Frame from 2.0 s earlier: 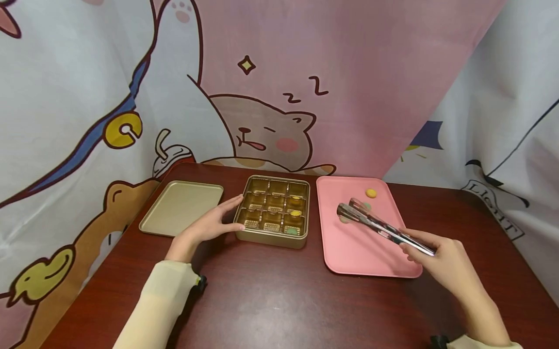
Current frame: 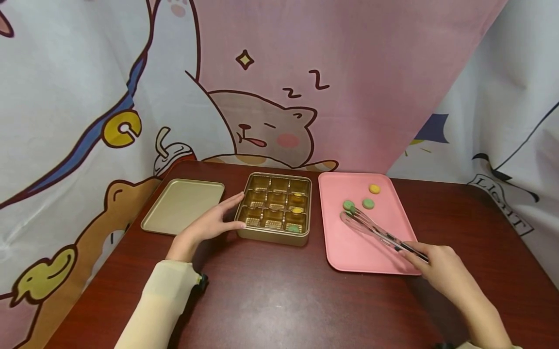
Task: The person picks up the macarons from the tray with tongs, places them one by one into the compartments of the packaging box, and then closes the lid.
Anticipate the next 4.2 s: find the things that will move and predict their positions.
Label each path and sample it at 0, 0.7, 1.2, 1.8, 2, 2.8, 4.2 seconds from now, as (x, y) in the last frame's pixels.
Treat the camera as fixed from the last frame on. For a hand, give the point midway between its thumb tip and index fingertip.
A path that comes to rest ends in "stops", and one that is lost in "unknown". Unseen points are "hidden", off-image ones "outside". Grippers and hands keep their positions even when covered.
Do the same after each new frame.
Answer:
metal tongs: (384, 236) (385, 234) (382, 231) (371, 227) (361, 225) (326, 228) (317, 234)
green macaron: (348, 213) (348, 213) (345, 208) (332, 203) (321, 202) (286, 209) (278, 218)
right hand: (409, 250) (410, 248) (407, 245) (394, 240) (385, 239) (349, 243) (339, 250)

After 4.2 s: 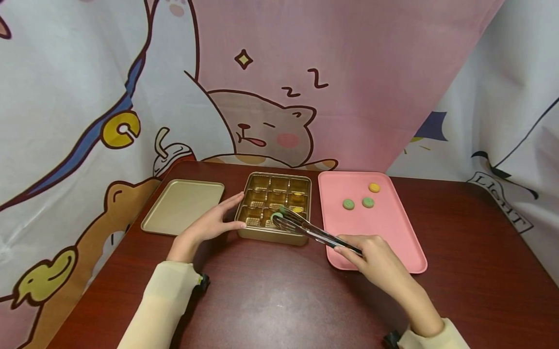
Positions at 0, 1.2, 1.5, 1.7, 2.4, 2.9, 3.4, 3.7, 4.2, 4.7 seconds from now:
metal tongs: (317, 233) (330, 228) (336, 224) (340, 222) (354, 215) (362, 214) (366, 213) (369, 213) (374, 215) (375, 220)
right hand: (339, 249) (351, 242) (357, 237) (360, 235) (375, 230) (383, 227) (387, 227) (391, 228) (396, 229) (397, 235)

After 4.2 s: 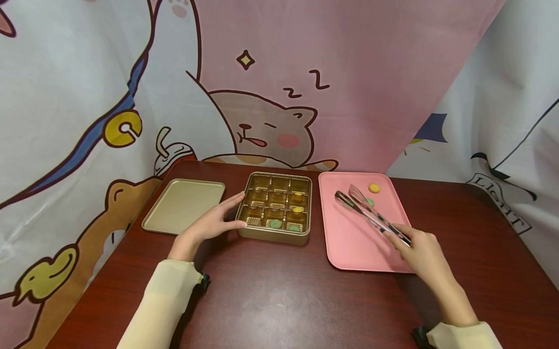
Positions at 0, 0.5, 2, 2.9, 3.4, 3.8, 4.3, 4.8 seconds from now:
metal tongs: (374, 215) (375, 221) (381, 222) (376, 219) (363, 215) (348, 213) (324, 212) (313, 211)
green macaron: (349, 204) (349, 204) (354, 202) (347, 197) (334, 193) (318, 191) (295, 192) (284, 194)
right hand: (395, 230) (397, 235) (403, 236) (396, 233) (383, 230) (367, 227) (343, 225) (332, 223)

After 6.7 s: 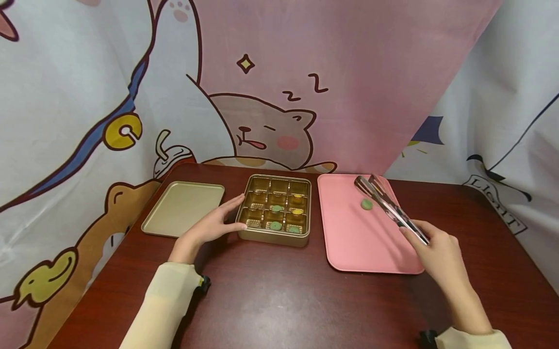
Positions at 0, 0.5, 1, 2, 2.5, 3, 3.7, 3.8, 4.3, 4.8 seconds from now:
metal tongs: (392, 210) (397, 215) (394, 220) (395, 224) (394, 222) (391, 220) (377, 215) (374, 213) (357, 209) (336, 201)
green macaron: (367, 204) (367, 204) (367, 204) (370, 204) (368, 201) (363, 198) (349, 191) (345, 190) (329, 188) (309, 182)
right hand: (412, 226) (418, 231) (417, 235) (416, 238) (415, 237) (409, 233) (397, 232) (394, 231) (376, 223) (354, 214)

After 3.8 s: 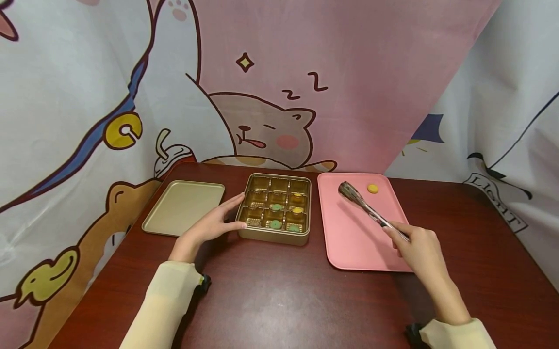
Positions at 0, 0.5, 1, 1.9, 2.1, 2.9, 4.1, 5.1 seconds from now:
metal tongs: (374, 211) (357, 207) (336, 200) (312, 196) (311, 197) (329, 198) (392, 205) (396, 210)
green macaron: (345, 189) (329, 187) (309, 181) (287, 181) (286, 183) (280, 191) stops
right hand: (393, 229) (376, 222) (354, 213) (329, 208) (328, 209) (347, 209) (413, 219) (417, 225)

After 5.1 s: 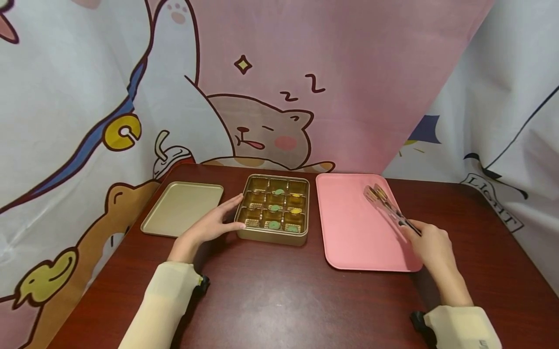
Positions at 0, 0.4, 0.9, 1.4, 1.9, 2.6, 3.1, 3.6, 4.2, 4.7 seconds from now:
metal tongs: (393, 210) (391, 210) (377, 209) (363, 206) (336, 210) (295, 216) (282, 220) (287, 217) (322, 209) (357, 207)
yellow macaron: (373, 191) (370, 190) (353, 188) (337, 185) (308, 188) (265, 198) (254, 205) (252, 223) stops
right hand: (414, 225) (412, 224) (397, 223) (384, 220) (356, 223) (315, 230) (304, 233) (308, 231) (341, 222) (376, 221)

